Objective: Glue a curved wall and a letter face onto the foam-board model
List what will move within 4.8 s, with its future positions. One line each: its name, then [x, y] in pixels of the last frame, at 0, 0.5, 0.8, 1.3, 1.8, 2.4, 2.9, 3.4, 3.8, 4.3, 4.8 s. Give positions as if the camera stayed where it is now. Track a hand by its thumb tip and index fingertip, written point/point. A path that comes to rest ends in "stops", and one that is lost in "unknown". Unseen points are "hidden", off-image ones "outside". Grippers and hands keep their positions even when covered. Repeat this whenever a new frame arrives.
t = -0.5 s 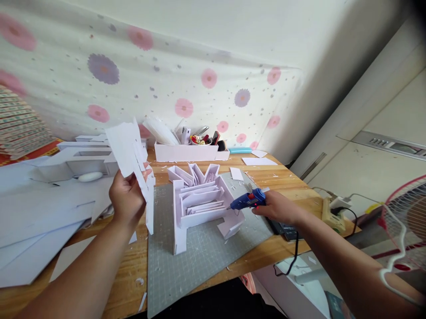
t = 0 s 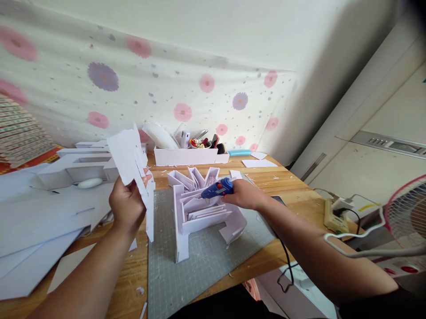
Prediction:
blue hot glue gun: [219, 188] [226, 178] [229, 173] [233, 169] [238, 173] [248, 183] [251, 187] [254, 191] [263, 202] [269, 208] [266, 218]

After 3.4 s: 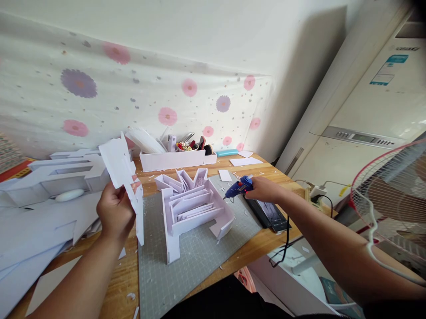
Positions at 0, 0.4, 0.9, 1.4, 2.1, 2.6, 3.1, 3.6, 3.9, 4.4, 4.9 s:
blue hot glue gun: [240, 187] [247, 196] [253, 201] [250, 211] [249, 210] [247, 194] [212, 172] [196, 163] [196, 163] [202, 168] [194, 166]
right hand: [249, 195]/[245, 196] [258, 205]/[253, 204] [265, 211]/[263, 212] [263, 219]/[262, 220] [261, 218]/[257, 217] [257, 201]/[254, 202] [218, 181]/[216, 180] [199, 170]/[201, 171] [200, 171]/[202, 171] [207, 176]/[209, 176] [198, 174]/[199, 174]

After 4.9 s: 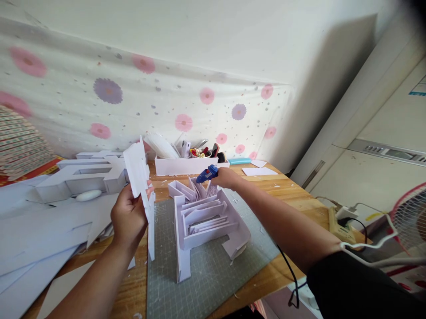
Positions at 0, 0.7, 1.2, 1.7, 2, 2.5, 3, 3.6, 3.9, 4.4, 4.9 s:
blue hot glue gun: [208, 174] [205, 176] [213, 175] [221, 174] [221, 172] [222, 169] [227, 171] [232, 174] [233, 171] [232, 169] [273, 166]
left hand: [155, 189]/[147, 181] [154, 186]/[147, 180] [155, 187]/[147, 180] [155, 188]/[146, 180] [155, 190]/[147, 180] [155, 189]/[148, 181] [159, 189]/[152, 183] [159, 189]/[153, 187] [158, 188]/[152, 184] [157, 189]/[153, 184] [160, 190]/[154, 188]

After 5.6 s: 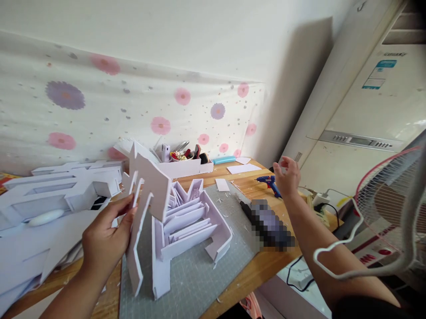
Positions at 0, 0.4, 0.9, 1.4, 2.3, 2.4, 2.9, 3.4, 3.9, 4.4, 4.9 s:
white foam-board letter face: [143, 199] [169, 214] [190, 208] [188, 210] [187, 213] [189, 213] [188, 214] [187, 213] stops
left hand: [135, 209]/[132, 196] [156, 223]/[166, 213] [141, 210]/[143, 211] [151, 215]/[152, 215] [153, 218]/[153, 214] [153, 218]/[153, 214] [154, 219]/[153, 215] [159, 220]/[150, 217] [159, 218]/[156, 208] [161, 217]/[153, 204] [160, 212]/[154, 201]
right hand: [270, 165]/[276, 160] [191, 202]/[190, 179] [212, 192]/[209, 186] [212, 196]/[209, 191] [212, 202]/[210, 198] [212, 201]/[210, 199] [213, 203]/[212, 200] [213, 202]/[213, 201] [202, 207]/[202, 192] [193, 214]/[193, 196] [176, 203]/[178, 187]

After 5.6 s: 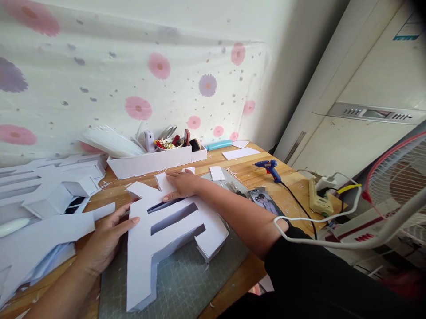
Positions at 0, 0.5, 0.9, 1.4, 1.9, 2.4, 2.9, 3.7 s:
left hand: [142, 215]/[142, 203] [141, 215]/[139, 199] [140, 218]/[138, 199] [138, 217]/[136, 198] [140, 218]/[145, 200] [142, 216]/[142, 201] [177, 231]/[164, 205] [143, 235]/[139, 219]
right hand: [161, 202]/[164, 182] [165, 203]/[164, 181] [166, 204]/[163, 182] [161, 193]/[159, 177] [165, 178]/[163, 170] [175, 189]/[176, 180] [177, 209]/[180, 187] unknown

